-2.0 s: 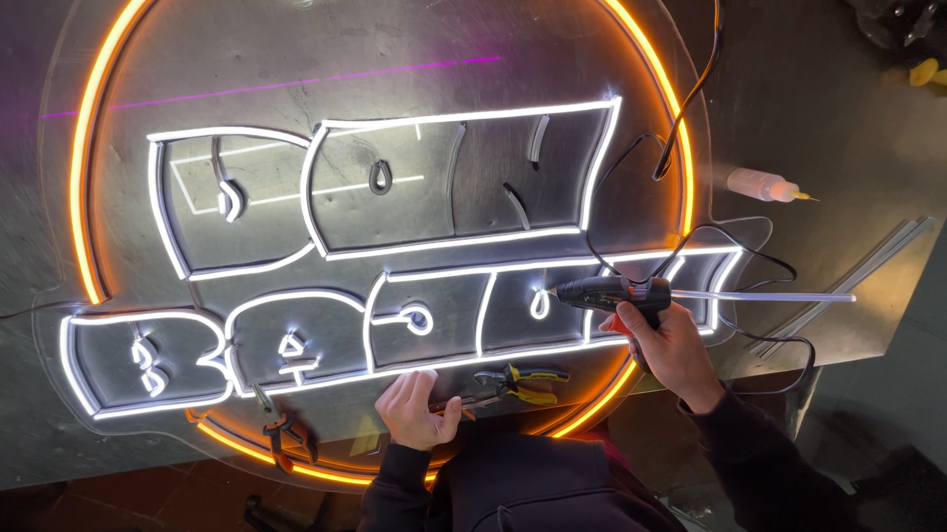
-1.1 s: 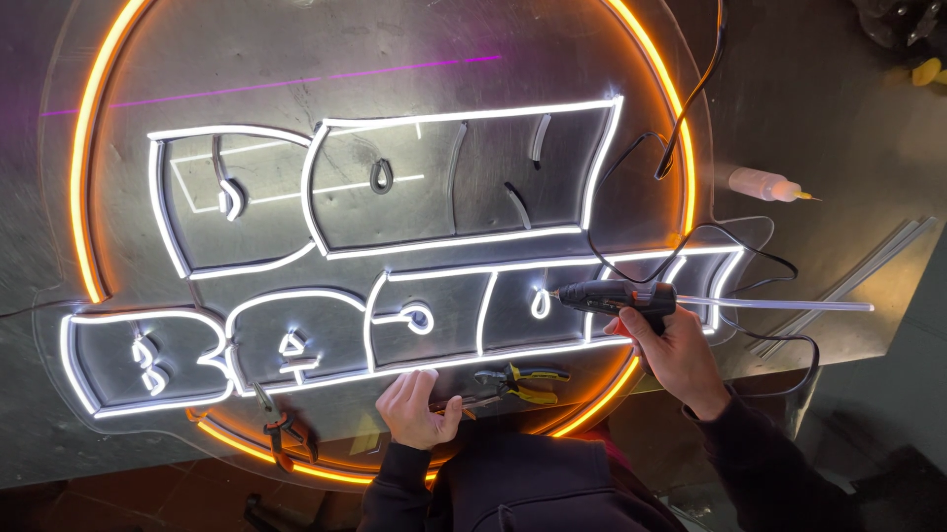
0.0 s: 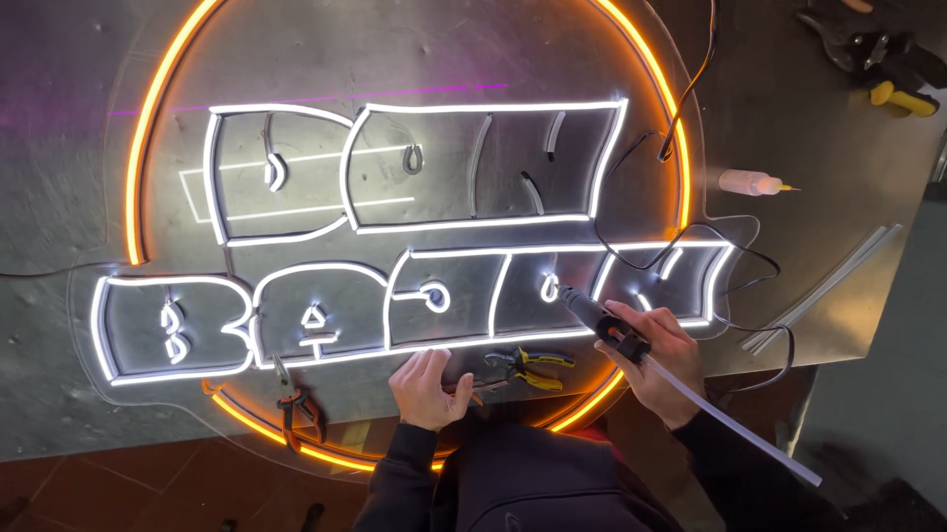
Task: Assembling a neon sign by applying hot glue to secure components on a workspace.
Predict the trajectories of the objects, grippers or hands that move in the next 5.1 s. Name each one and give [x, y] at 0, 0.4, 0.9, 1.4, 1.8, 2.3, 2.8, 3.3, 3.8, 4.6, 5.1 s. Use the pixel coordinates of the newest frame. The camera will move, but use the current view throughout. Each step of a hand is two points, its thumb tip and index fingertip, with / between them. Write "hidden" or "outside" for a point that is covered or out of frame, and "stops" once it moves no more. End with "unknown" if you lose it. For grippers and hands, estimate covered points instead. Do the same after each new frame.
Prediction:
black hot glue gun: [608, 325] [602, 321] [598, 320] [603, 317] [600, 317] [603, 317] [617, 296] [605, 247] [599, 233] stops
black power cord: [604, 199] [599, 202] [597, 202] [593, 200] [594, 200] [593, 200] [594, 199] [618, 140] [622, 132] stops
right hand: [599, 346]/[614, 303] [592, 343]/[608, 299] [588, 338]/[605, 299] [593, 338]/[608, 298] [592, 339]/[607, 299] [593, 335]/[607, 297] [612, 312]/[619, 292] [605, 258]/[630, 269] [597, 246]/[642, 253] [588, 246]/[609, 238] [592, 247]/[627, 243]

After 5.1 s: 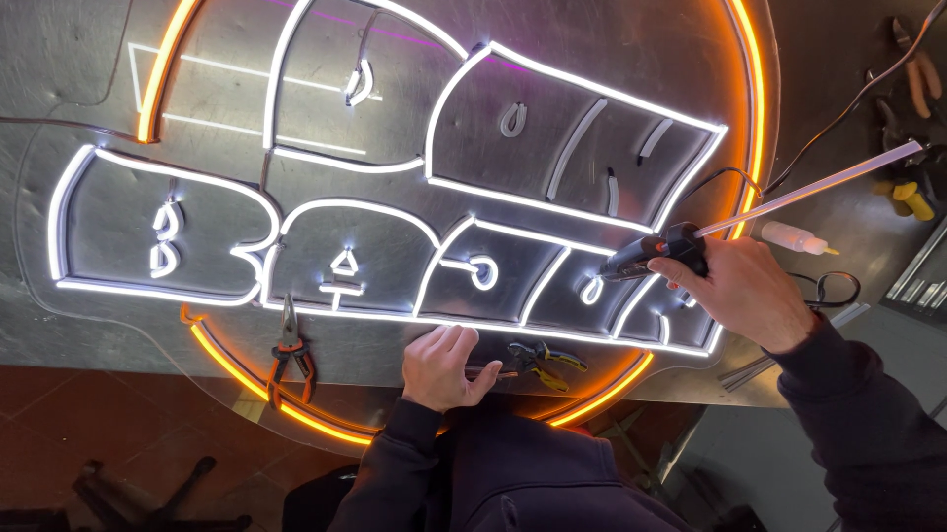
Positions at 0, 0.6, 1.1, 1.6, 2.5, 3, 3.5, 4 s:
black hot glue gun: [661, 254] [653, 258] [656, 255] [660, 265] [667, 279] [665, 283] [663, 286] [653, 286]
right hand: [658, 271]/[682, 277] [651, 272]/[677, 280] [650, 272]/[670, 271] [661, 278]/[680, 285] [668, 289]/[671, 305] [671, 289]/[665, 298] [666, 292]/[662, 299] [659, 298]/[649, 302]

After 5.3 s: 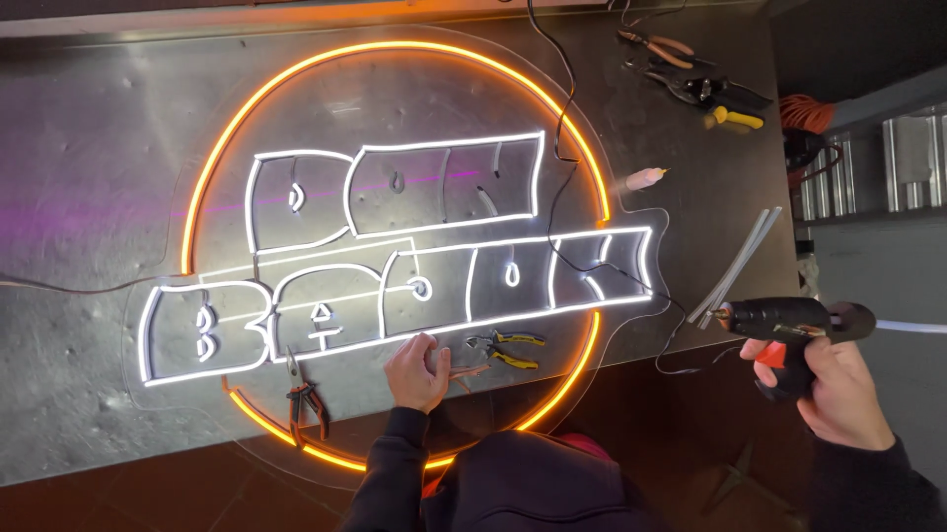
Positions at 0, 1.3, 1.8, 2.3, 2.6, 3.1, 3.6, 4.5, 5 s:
black hot glue gun: [792, 325] hidden [658, 304] [575, 286] [573, 285] [576, 292] [575, 294] [572, 284] [566, 289]
black power cord: [559, 244] [571, 265] [455, 296] [443, 314] [437, 323] [440, 325] [440, 323] [432, 315] [424, 310]
left hand: [446, 349]/[432, 354] [645, 427]/[649, 407] [530, 448]/[520, 457] [507, 429]/[489, 414] [499, 429]/[476, 412] stops

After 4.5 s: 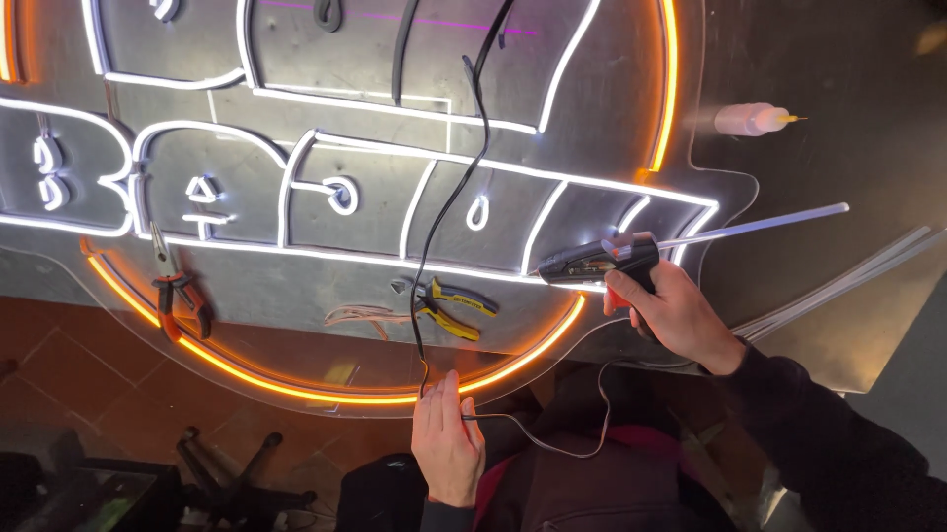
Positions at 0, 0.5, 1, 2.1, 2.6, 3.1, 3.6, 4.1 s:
black hot glue gun: [607, 263] [596, 267] [591, 267] [554, 247] [528, 242] [522, 236] [512, 228] [504, 231]
black power cord: [426, 251] [418, 243] [419, 241] [470, 264] [480, 266] [476, 263] stops
left hand: [466, 398]/[451, 372] [463, 399]/[451, 374] [460, 398]/[449, 375] [489, 394]/[467, 375] stops
right hand: [612, 274]/[601, 275] [599, 281]/[612, 308] [594, 285]/[610, 311] [545, 272]/[587, 255] [518, 269]/[570, 250] [514, 267]/[570, 241] [503, 255]/[561, 223] [497, 260]/[554, 225]

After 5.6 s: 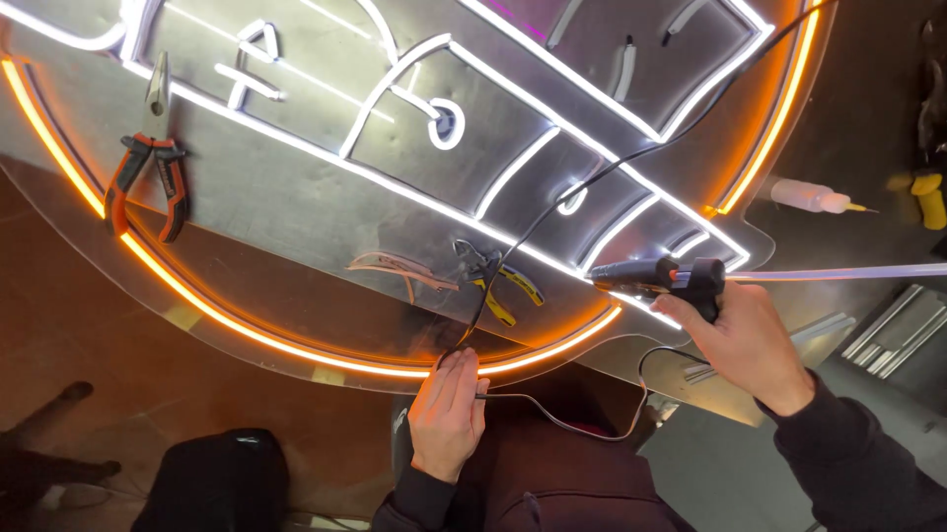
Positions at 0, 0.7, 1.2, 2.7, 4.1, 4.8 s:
black hot glue gun: [666, 279] [657, 273] [648, 284] [622, 293] stops
black power cord: [521, 241] [525, 233] [521, 220] [467, 173] stops
left hand: [483, 377]/[471, 350] [473, 375]/[466, 346] [457, 376]/[453, 347] [415, 376]/[411, 347] stops
right hand: [662, 304]/[669, 297] [654, 297]/[659, 294] [651, 297]/[635, 309] [625, 313]/[614, 307] [620, 314]/[611, 302] [627, 316]/[619, 302]

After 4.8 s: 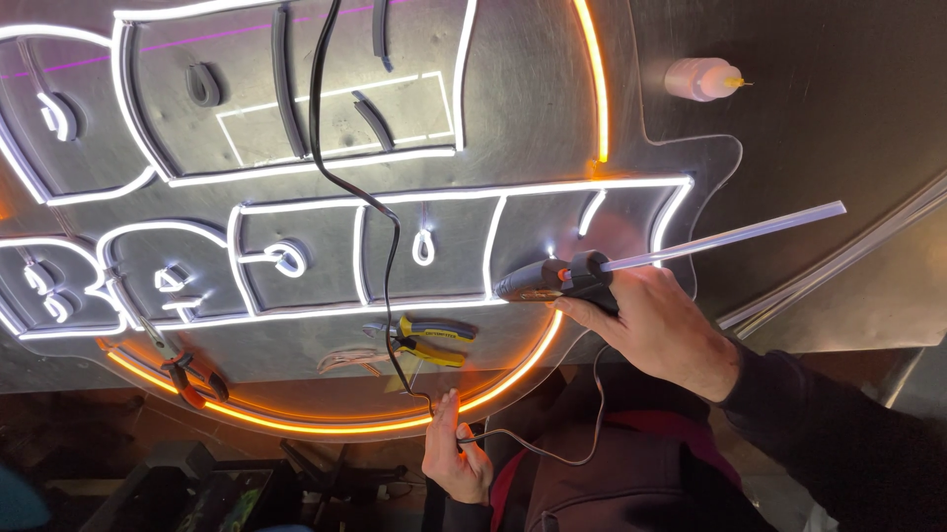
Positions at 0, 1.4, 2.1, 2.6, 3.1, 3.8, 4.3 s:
black hot glue gun: [559, 279] [941, 462] [798, 483] [783, 419] [807, 401] [761, 304] [740, 313]
black power cord: [394, 248] [389, 237] [404, 266] [404, 266] [418, 272] [482, 246] [489, 236]
left hand: [460, 419]/[452, 393] [458, 433]/[454, 392] [650, 369]/[623, 361] [353, 436]/[351, 426] [466, 351]/[467, 346] [559, 388]/[559, 346] [572, 376]/[572, 338]
right hand: [564, 306]/[565, 286] outside/[921, 456] [813, 461]/[753, 493] [793, 410]/[730, 424] [851, 418]/[754, 397] [764, 322]/[745, 301] [741, 326]/[724, 316]

